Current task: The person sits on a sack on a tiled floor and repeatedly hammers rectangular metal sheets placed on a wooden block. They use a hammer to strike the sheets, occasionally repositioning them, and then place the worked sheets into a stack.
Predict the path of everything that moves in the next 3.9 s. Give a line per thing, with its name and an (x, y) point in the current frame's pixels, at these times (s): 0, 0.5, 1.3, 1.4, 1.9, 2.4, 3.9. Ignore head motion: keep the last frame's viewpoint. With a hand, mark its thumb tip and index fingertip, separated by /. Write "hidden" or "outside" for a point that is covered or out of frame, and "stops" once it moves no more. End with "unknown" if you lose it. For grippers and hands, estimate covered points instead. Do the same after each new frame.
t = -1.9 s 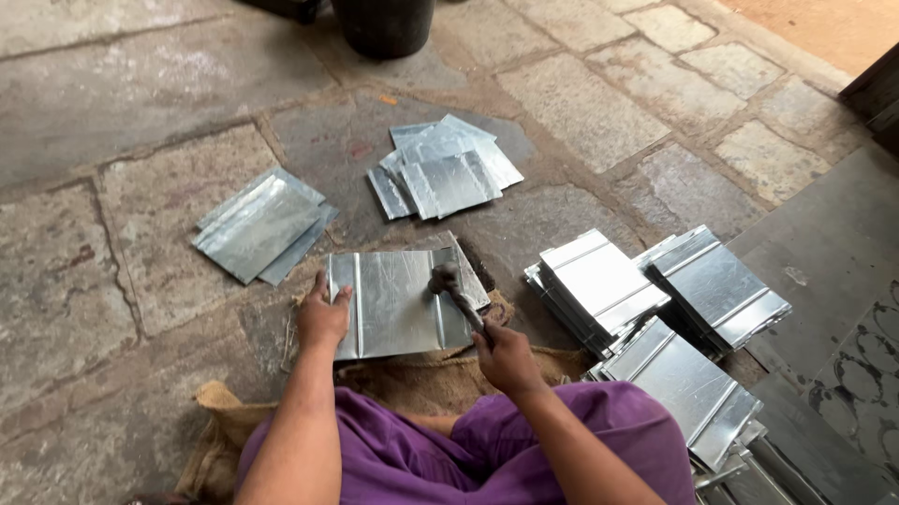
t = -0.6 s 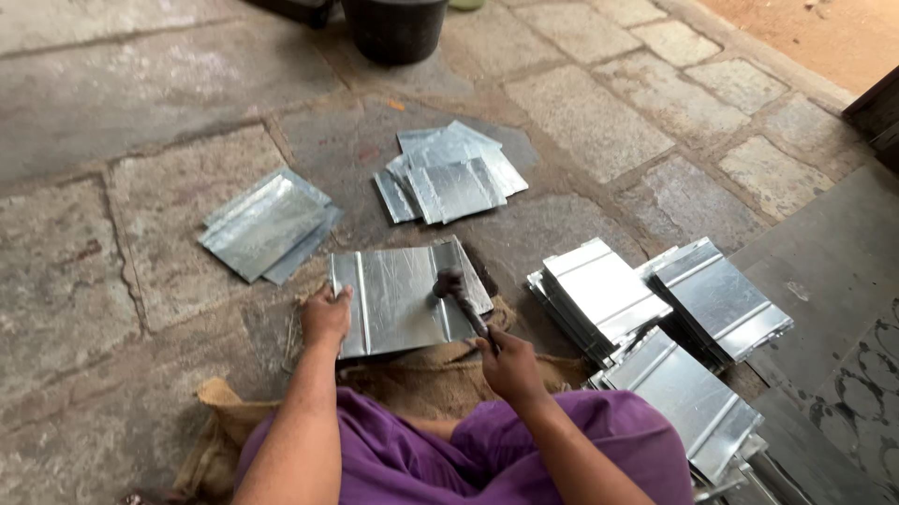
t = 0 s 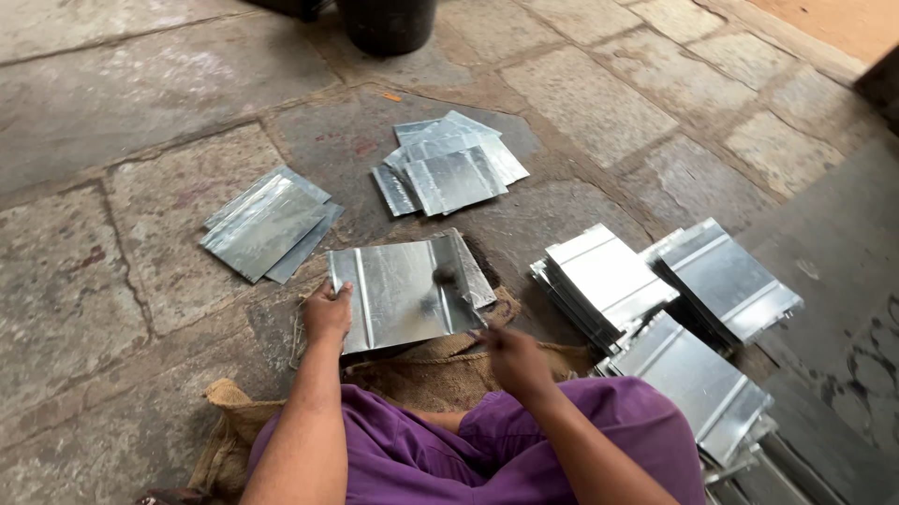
hammer: (465, 302) (684, 318) (462, 310) (469, 279) (461, 320) (624, 309) (477, 280)
ridged rectangular metal sheet: (403, 293) (394, 291) (395, 295) (393, 292) (390, 291) (388, 288) (381, 288)
right hand: (488, 319)/(485, 310) (595, 325)/(577, 308) (479, 341)/(485, 329) (487, 328)/(484, 329) (484, 335)/(483, 325) (554, 321)/(549, 316) (496, 328)/(499, 305)

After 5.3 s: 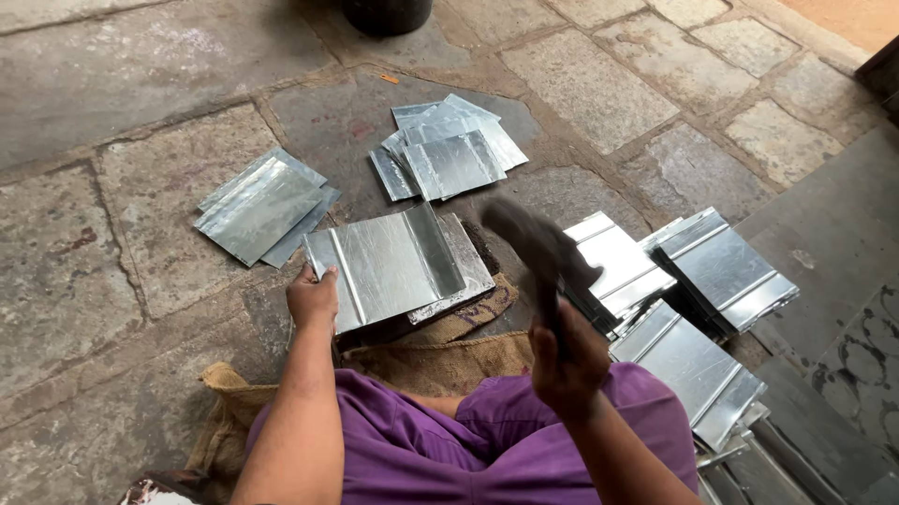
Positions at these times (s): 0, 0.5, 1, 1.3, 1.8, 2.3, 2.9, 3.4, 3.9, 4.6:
hammer: (544, 281) (498, 299) (495, 290) (478, 281) (474, 274) (469, 250) (450, 278) (491, 270) (540, 250) (496, 244)
ridged rectangular metal sheet: (384, 268) (384, 269) (384, 267) (386, 270) (386, 268) (392, 273) (390, 271) (370, 250) (398, 267) (378, 267)
left hand: (333, 269)/(327, 261) (334, 270)/(328, 263) (333, 267)/(328, 264) (334, 269)/(325, 260) (336, 268)/(328, 263) (339, 271)/(334, 267) (338, 270)/(333, 271) (326, 259)/(323, 261) (324, 278)/(297, 277) (333, 265)/(309, 282)
right hand: (540, 336)/(544, 303) (507, 347)/(508, 333) (503, 335)/(502, 328) (496, 324)/(496, 325) (493, 324)/(494, 311) (482, 301)/(483, 293) (475, 311)/(476, 305) (499, 303)/(507, 297) (529, 287)/(525, 290) (506, 294)/(503, 284)

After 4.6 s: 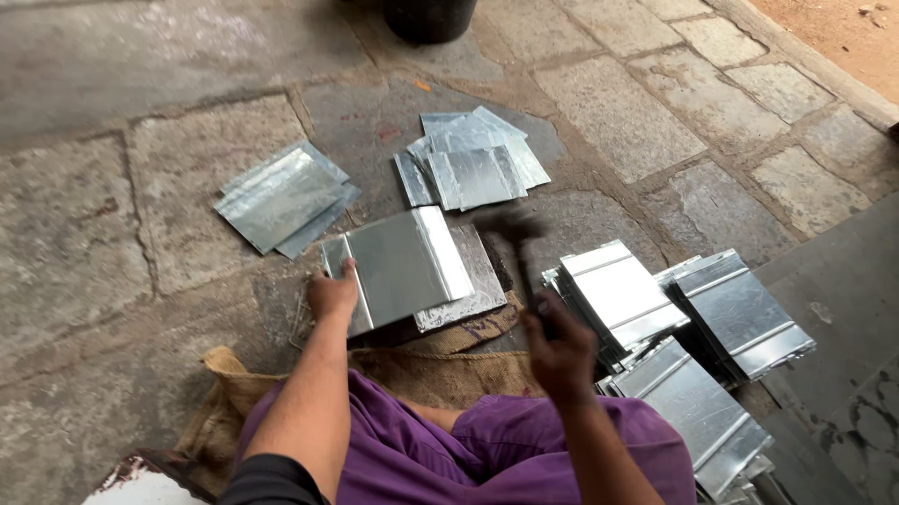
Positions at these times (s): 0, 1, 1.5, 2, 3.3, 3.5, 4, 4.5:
hammer: (521, 260) (787, 388) (691, 260) (571, 251) (693, 336) (464, 303) (522, 302) (656, 347)
right hand: (525, 312)/(523, 301) (755, 388)/(744, 348) (647, 304)/(624, 282) (576, 298)/(557, 291) (633, 349)/(614, 315) (473, 325)/(472, 322) (480, 321)/(479, 316) (597, 334)/(572, 315)

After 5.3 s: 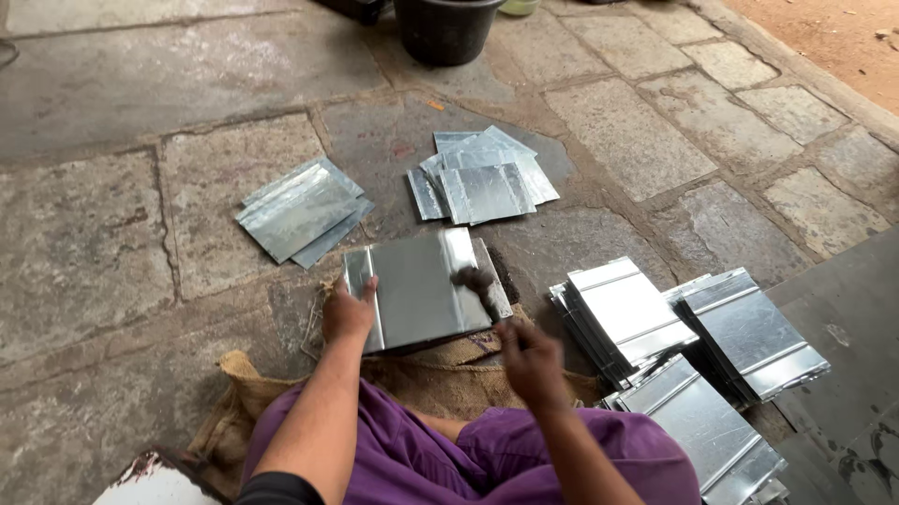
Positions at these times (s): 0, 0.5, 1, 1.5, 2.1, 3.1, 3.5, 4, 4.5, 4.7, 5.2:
hammer: (489, 302) (477, 306) (531, 300) (643, 335) (560, 288) (656, 275) (523, 251) (513, 252) (487, 272) (591, 244) (540, 239)
right hand: (500, 330)/(492, 333) (493, 337)/(491, 329) (518, 323)/(510, 318) (573, 327)/(558, 308) (544, 322)/(536, 317) (608, 311)/(604, 288) (527, 298)/(530, 285) (517, 292)/(512, 297) (493, 308)/(497, 293) (559, 294)/(563, 275) (533, 290)/(535, 274)

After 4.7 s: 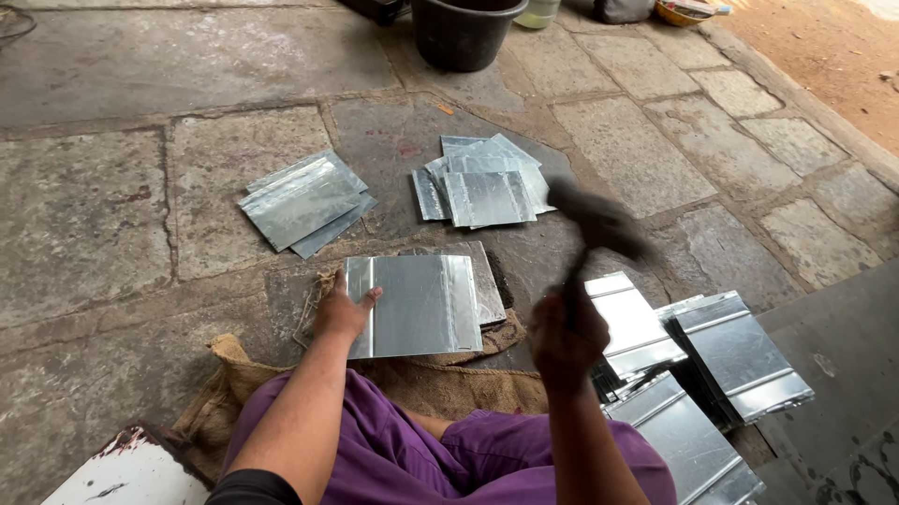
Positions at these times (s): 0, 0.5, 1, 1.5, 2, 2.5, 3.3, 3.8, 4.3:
hammer: (583, 257) (535, 250) (504, 257) (509, 254) (507, 249) (492, 254) (482, 273) (475, 269) (469, 285)
right hand: (550, 304)/(555, 286) (525, 299)/(528, 284) (512, 299)/(515, 284) (511, 300)/(508, 294) (510, 299)/(511, 285) (501, 298)/(502, 284) (492, 294)/(495, 287) (484, 295)/(489, 286) (485, 311)/(484, 302)

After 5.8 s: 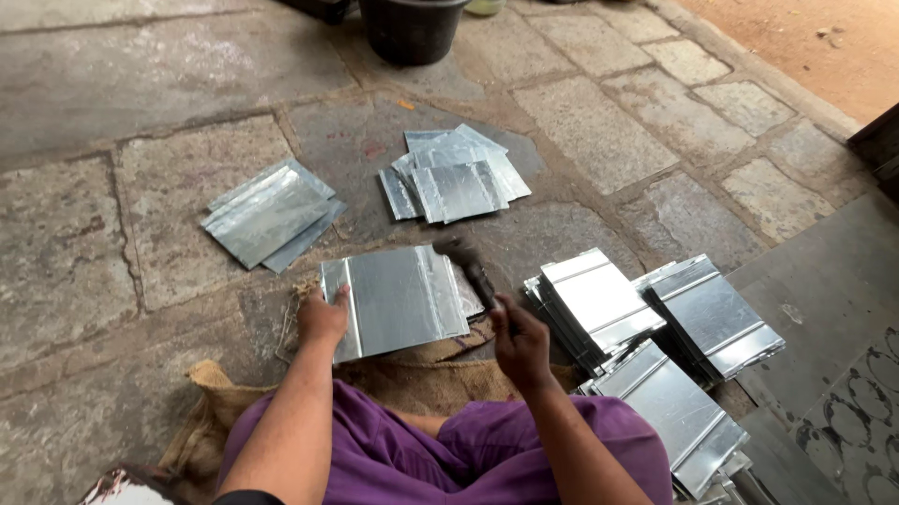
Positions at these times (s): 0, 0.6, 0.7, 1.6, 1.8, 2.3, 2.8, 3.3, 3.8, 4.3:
hammer: (475, 275) (490, 261) (451, 274) (496, 285) (517, 280) (517, 276) (520, 274) (476, 288) stops
ridged rectangular metal sheet: (393, 302) (395, 303) (390, 303) (382, 289) (430, 302) (418, 303) (414, 284) (393, 274) (399, 268) (396, 279)
left hand: (348, 287)/(330, 292) (348, 286)/(317, 292) (345, 288)/(321, 295) (332, 299)/(332, 311) (366, 311)/(351, 332) (358, 298)/(349, 311) (351, 298)/(343, 317) (349, 287)/(347, 293) (342, 284)/(326, 290) (358, 279)/(330, 285)
right hand: (495, 313)/(493, 298) (494, 299)/(487, 289) (475, 303)/(473, 295) (503, 312)/(503, 320) (515, 310)/(511, 319) (514, 311)/(508, 318) (515, 309)/(510, 315) (481, 326)/(483, 326) (478, 330)/(482, 335) (477, 334)/(485, 333)

